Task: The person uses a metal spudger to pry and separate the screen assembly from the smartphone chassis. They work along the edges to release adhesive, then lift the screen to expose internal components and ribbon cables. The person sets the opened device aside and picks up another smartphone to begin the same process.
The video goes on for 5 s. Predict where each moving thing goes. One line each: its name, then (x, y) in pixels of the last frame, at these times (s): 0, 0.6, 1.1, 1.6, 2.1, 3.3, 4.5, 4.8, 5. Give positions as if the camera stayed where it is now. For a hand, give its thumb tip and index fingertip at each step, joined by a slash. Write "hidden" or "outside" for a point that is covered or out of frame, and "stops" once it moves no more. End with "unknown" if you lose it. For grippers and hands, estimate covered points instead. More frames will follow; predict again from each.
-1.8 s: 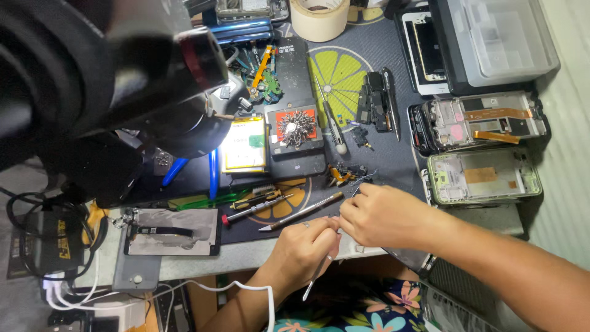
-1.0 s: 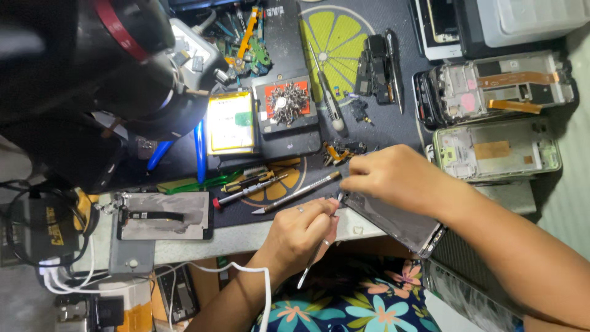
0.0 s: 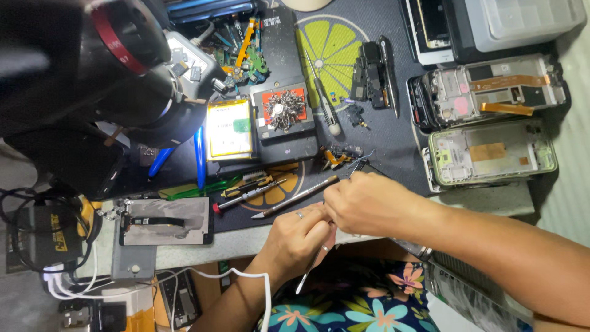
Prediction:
thin metal spudger: (317, 253) (319, 248) (318, 247) (317, 250) (320, 248) (313, 246) (323, 232) (319, 248) (322, 249)
dark smartphone screen assembly: (409, 246) (390, 222) (389, 222) (393, 230) (395, 233) (396, 219) (394, 209) stops
left hand: (331, 232)/(325, 231) (333, 225)/(326, 226) (334, 225)/(326, 226) (333, 226)/(328, 226) (332, 226)/(327, 226) (336, 225)/(325, 228) (340, 208)/(335, 209) (336, 228)/(329, 226) (336, 227)/(331, 225)
right hand: (341, 212)/(350, 204) (361, 187)/(357, 178) (356, 196)/(346, 193) (347, 203)/(346, 194) (351, 197)/(346, 184) (518, 264)/(528, 250) (349, 215)/(355, 178) stops

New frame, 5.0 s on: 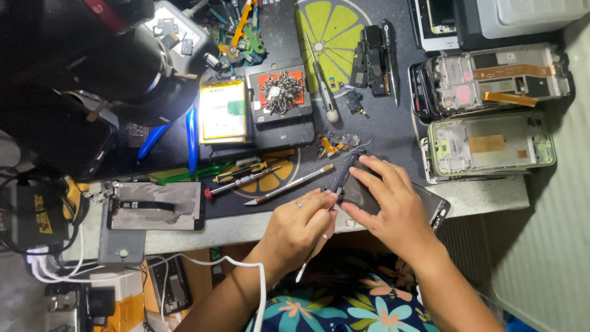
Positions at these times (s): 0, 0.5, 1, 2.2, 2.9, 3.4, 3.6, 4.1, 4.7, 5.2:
thin metal spudger: (318, 237) (321, 238) (317, 227) (320, 233) (307, 225) (323, 236) (310, 223) (317, 233) (316, 230) (319, 234)
left hand: (333, 215)/(328, 213) (336, 217)/(330, 215) (337, 205)/(330, 204) (337, 213)/(330, 214) (334, 205)/(329, 203) (334, 218)/(332, 214) (336, 204)/(330, 200) (335, 213)/(328, 213) (336, 202)/(331, 203) (334, 215)/(330, 212)

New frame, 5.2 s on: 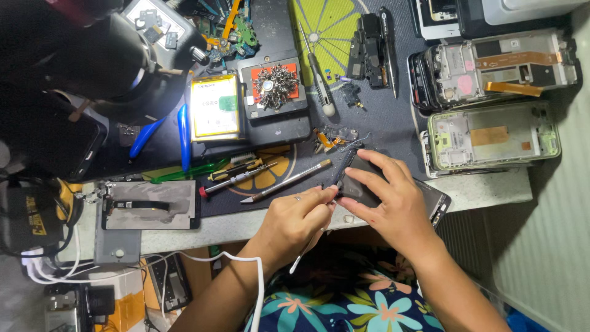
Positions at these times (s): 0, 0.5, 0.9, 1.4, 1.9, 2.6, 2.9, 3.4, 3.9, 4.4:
left hand: (329, 212)/(326, 209) (333, 212)/(327, 212) (334, 208)/(327, 210) (331, 198)/(326, 199) (337, 204)/(329, 207) (338, 204)/(329, 206) (339, 204)/(330, 202) (334, 202)/(327, 204) (335, 212)/(328, 212) (336, 210)/(328, 213)

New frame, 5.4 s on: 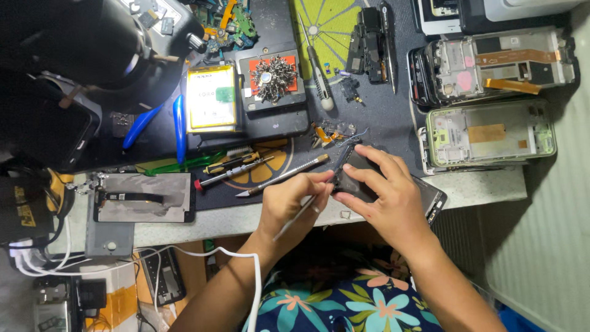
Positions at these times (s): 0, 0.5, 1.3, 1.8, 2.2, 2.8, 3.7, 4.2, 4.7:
thin metal spudger: (302, 210) (317, 233) (320, 234) (309, 206) (314, 231) (318, 233) (323, 236) (294, 212) (322, 230)
left hand: (330, 188)/(319, 187) (335, 201)/(326, 204) (334, 203)/(326, 206) (333, 182)/(324, 184) (329, 204)/(321, 208) (333, 202)/(325, 207) (334, 205)/(327, 207) (325, 190)/(316, 190) (333, 207)/(327, 207)

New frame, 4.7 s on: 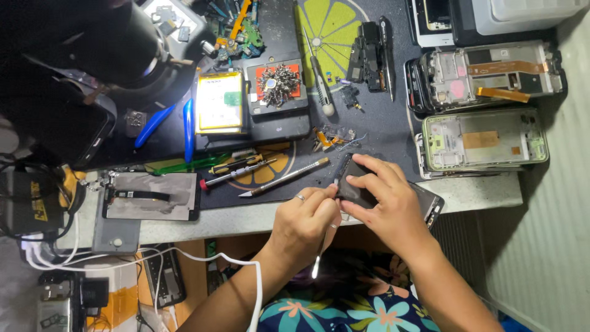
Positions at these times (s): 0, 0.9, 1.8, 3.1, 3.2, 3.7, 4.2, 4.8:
thin metal spudger: (324, 232) (325, 227) (308, 225) (311, 229) (318, 227) (302, 252) (322, 273) (296, 245)
left hand: (336, 210)/(330, 209) (338, 200)/(335, 193) (333, 200)/(324, 199) (337, 202)/(328, 202) (342, 204)/(333, 204) (328, 236)/(318, 235) (344, 267)/(327, 267) (322, 225)/(318, 219)
right hand: (344, 205)/(354, 181) (349, 204)/(356, 181) (343, 207)/(357, 181) (347, 201)/(352, 173) (351, 198)/(348, 176) (363, 181)/(366, 174) (343, 162)/(345, 157) (347, 178)/(353, 150)

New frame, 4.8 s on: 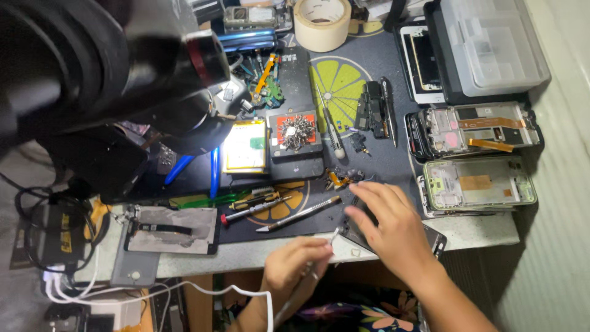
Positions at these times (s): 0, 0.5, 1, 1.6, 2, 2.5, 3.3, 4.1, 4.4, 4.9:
thin metal spudger: (307, 275) (317, 258) (330, 263) (338, 268) (337, 270) (344, 262) (340, 258) (336, 261) (333, 246) (332, 258)
left hand: (329, 256)/(327, 250) (338, 232)/(334, 228) (344, 240)/(341, 235) (347, 247)/(344, 239) (346, 246)/(342, 240) (351, 238)/(348, 232) (347, 243)/(349, 229) (341, 244)/(344, 234) (347, 219)/(345, 222) (344, 236)/(341, 234)
right hand: (351, 212)/(355, 187) (344, 242)/(352, 203) (349, 242)/(356, 205) (346, 242)/(361, 193) (346, 240)/(375, 183) (345, 235)/(380, 184) (343, 239)/(375, 186) (343, 238)/(374, 186) stops

